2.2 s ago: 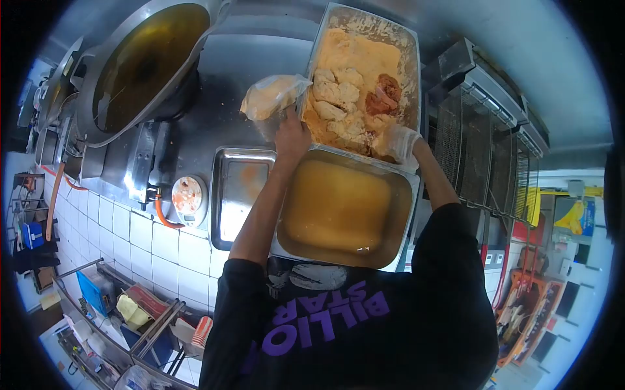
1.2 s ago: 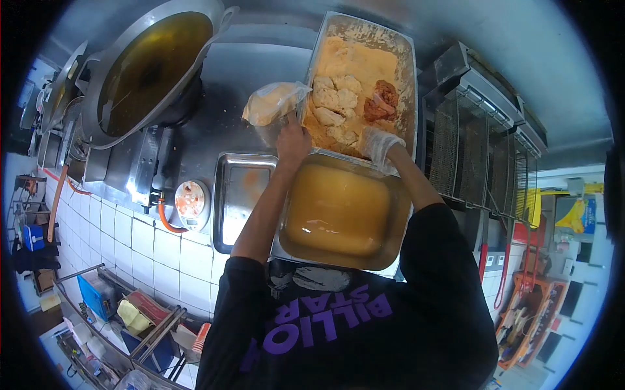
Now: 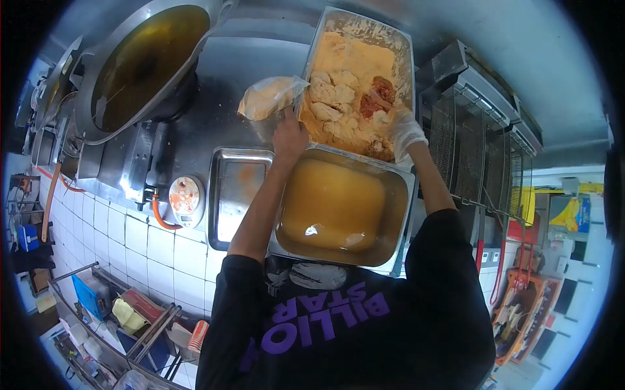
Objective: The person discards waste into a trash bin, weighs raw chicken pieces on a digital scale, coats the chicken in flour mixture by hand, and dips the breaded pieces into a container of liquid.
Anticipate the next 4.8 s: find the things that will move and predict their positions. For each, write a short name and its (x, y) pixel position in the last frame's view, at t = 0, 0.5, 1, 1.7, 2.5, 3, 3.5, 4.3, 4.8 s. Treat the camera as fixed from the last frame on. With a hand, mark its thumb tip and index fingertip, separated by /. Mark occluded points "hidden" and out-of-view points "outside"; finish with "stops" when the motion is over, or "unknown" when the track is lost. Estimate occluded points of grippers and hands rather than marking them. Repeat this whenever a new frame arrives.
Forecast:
handful of floured chicken pieces: (385, 123) (370, 128) (361, 120) (363, 127) (377, 131) (378, 122) (375, 173) (335, 199) (342, 199)
right hand: (395, 124)/(395, 119) (381, 153)/(382, 146) (374, 148)/(373, 139) (370, 136)/(370, 132) (381, 151)/(380, 149) (392, 125)/(393, 121) (376, 184)/(374, 176) (331, 215)/(328, 206) (337, 215)/(337, 208)

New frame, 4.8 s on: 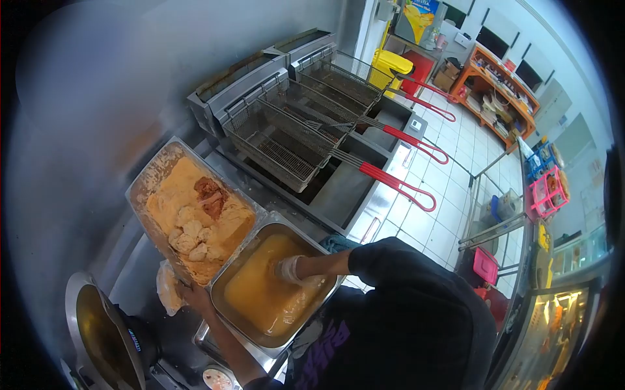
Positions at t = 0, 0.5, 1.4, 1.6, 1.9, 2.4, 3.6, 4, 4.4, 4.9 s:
handful of floured chicken pieces: (275, 272) (262, 269) (255, 299) (254, 297) (260, 280) (265, 279) (200, 196) stops
right hand: (287, 283)/(282, 279) (273, 278)/(268, 276) (262, 298)/(252, 293) (271, 284)/(260, 276) (279, 259)/(267, 248) (288, 257)/(278, 251) (218, 182)/(214, 181) (242, 209)/(241, 207) (237, 205)/(238, 202) (226, 209)/(228, 207)

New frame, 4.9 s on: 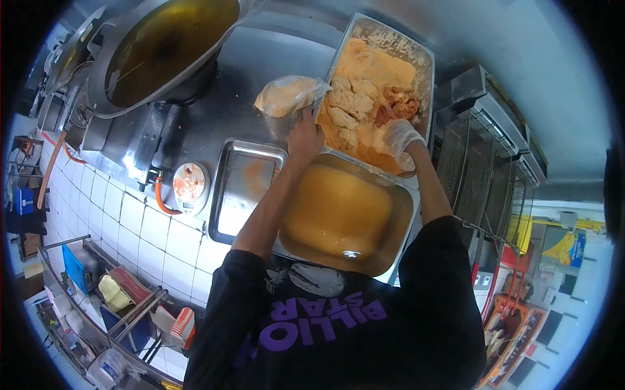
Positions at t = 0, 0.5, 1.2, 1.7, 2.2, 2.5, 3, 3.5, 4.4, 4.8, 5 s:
handful of floured chicken pieces: (342, 117) (342, 117) (342, 117) (350, 125) (353, 124) (375, 125) (370, 196) (344, 209) (334, 215) (339, 204) (345, 217)
right hand: (393, 135)/(396, 136) (370, 136)/(371, 134) (374, 126)/(376, 122) (363, 132)/(357, 132) (361, 131)/(363, 130) (385, 128)/(388, 125) (400, 195)/(398, 190) (344, 215)/(345, 212) (340, 205)/(334, 200) (348, 221)/(340, 214) (344, 226)/(338, 220)

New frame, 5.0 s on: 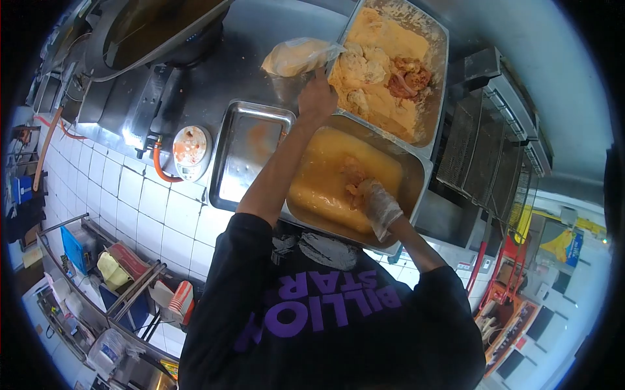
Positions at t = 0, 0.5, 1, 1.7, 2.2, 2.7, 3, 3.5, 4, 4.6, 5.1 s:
handful of floured chicken pieces: (355, 183) (358, 193) (368, 185) (345, 164) (335, 156) (343, 179) (337, 195) (326, 203) (340, 208) (350, 217) (346, 212)
right hand: (354, 193)/(347, 187) (364, 201)/(361, 193) (364, 190)/(362, 179) (345, 175)/(345, 167) (335, 158)/(331, 143) (354, 179)/(354, 169) (340, 191)/(336, 186) (321, 201)/(318, 199) (337, 215)/(333, 207) (361, 216)/(354, 209) (352, 225)/(347, 214)

